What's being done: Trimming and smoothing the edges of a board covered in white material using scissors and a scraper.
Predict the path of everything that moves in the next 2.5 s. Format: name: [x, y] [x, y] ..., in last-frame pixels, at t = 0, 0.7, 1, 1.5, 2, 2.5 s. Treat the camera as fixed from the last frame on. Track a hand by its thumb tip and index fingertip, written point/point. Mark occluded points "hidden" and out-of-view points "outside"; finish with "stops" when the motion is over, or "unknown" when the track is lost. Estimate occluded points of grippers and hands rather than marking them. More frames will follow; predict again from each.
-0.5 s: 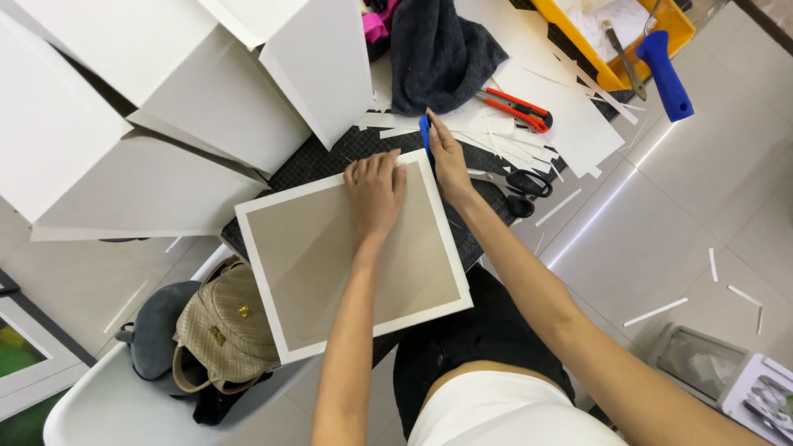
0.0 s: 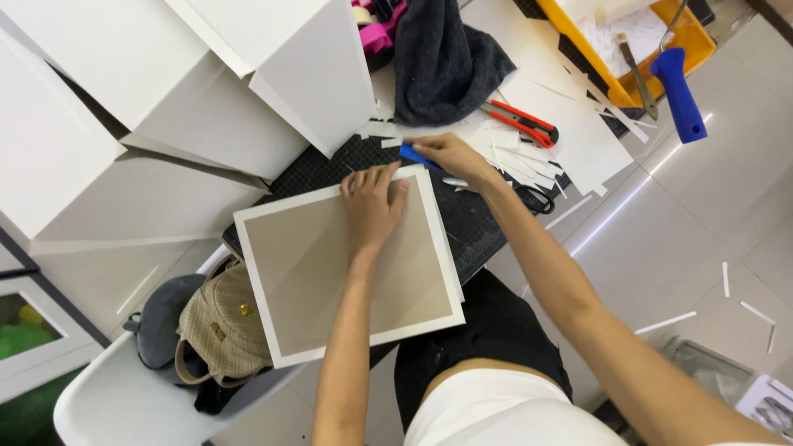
square board with white edging: [349, 264] [352, 259] [354, 252] stops
blue plastic scraper: [415, 154] [433, 248] [500, 298] [472, 326] [498, 333] [495, 319]
right hand: [415, 138]/[407, 129] [438, 243]/[420, 234] [501, 300]/[502, 281] [483, 327]/[498, 306] [501, 336]/[499, 340] [487, 331]/[488, 337]

